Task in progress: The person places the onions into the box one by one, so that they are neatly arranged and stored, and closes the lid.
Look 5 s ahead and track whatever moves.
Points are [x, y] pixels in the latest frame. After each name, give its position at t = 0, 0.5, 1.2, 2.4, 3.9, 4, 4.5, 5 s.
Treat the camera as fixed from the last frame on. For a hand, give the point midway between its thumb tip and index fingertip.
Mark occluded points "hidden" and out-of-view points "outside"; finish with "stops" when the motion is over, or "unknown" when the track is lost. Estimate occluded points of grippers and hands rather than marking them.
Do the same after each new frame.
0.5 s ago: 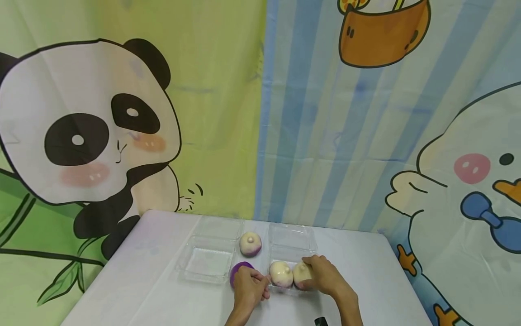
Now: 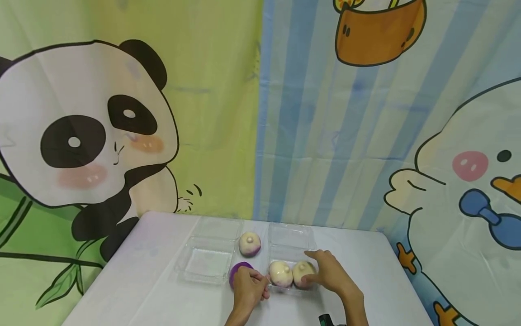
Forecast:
right hand: [302, 269] [312, 240] [314, 236] [316, 234] [323, 245] [322, 247] [317, 258] [317, 263]

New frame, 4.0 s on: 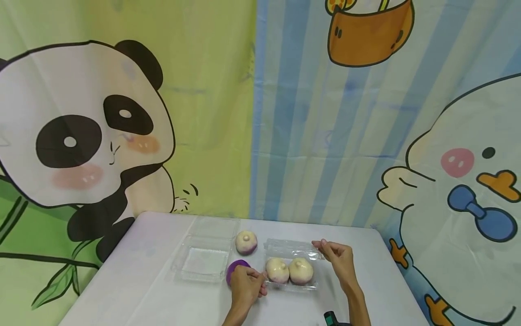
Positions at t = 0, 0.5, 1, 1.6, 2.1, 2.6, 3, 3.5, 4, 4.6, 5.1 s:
white onion: [301, 271] [301, 271] [301, 271] [301, 271] [301, 271] [301, 271] [301, 271] [301, 271] [304, 262] [303, 253] [303, 250]
clear plastic clamshell box: [291, 269] [290, 267] [290, 268] [291, 268] [291, 268] [291, 267] [291, 267] [292, 266] [293, 260] [293, 250] [293, 246]
left hand: [264, 279] [261, 277] [265, 281] [265, 284] [265, 284] [265, 284] [265, 283] [266, 282] [266, 285] [261, 288] [225, 267]
right hand: [317, 244] [312, 255] [312, 259] [320, 261] [319, 285] [317, 289] [316, 290] [316, 289] [317, 279] [317, 269] [315, 265]

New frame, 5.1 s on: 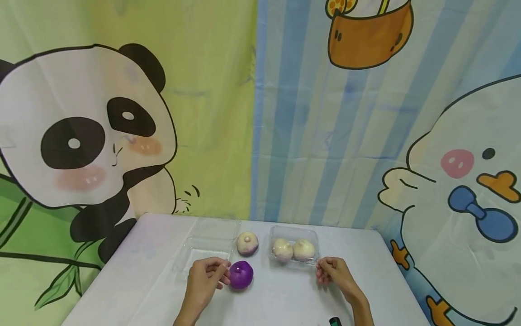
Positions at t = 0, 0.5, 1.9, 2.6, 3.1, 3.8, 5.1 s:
left hand: [226, 267] [171, 251] [172, 264] stops
right hand: [316, 266] [323, 262] [321, 254] [301, 256] [281, 259] [258, 267] [244, 276]

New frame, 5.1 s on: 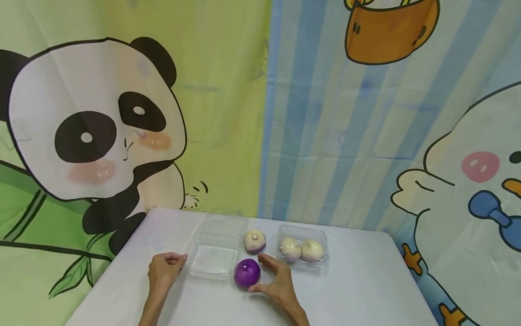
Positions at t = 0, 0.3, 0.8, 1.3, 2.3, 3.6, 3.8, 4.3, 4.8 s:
purple onion: [247, 273] [247, 273] [247, 274] [247, 273] [249, 272] [249, 267] [247, 268] [244, 266] [241, 262]
right hand: [251, 274] [250, 274] [248, 274] [246, 274] [248, 273] [248, 268] [247, 267] [244, 267] [241, 263]

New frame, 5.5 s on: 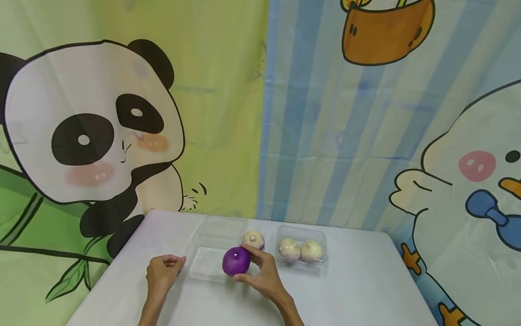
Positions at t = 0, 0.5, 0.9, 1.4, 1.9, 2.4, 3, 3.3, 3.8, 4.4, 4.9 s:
purple onion: [236, 262] [233, 259] [228, 258] [223, 256] [219, 254] [217, 254] [212, 256] [209, 257] [204, 259] stops
right hand: [234, 263] [232, 259] [227, 258] [221, 256] [216, 255] [213, 254] [208, 255] [206, 257] [201, 259] stops

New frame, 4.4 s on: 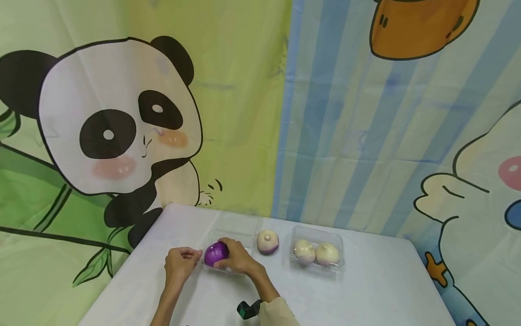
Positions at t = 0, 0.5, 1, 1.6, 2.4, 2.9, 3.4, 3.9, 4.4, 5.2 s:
right hand: [214, 255] [214, 256] [214, 255] [217, 254] [227, 252] [237, 244] [251, 237] [262, 236] [264, 240] [266, 241]

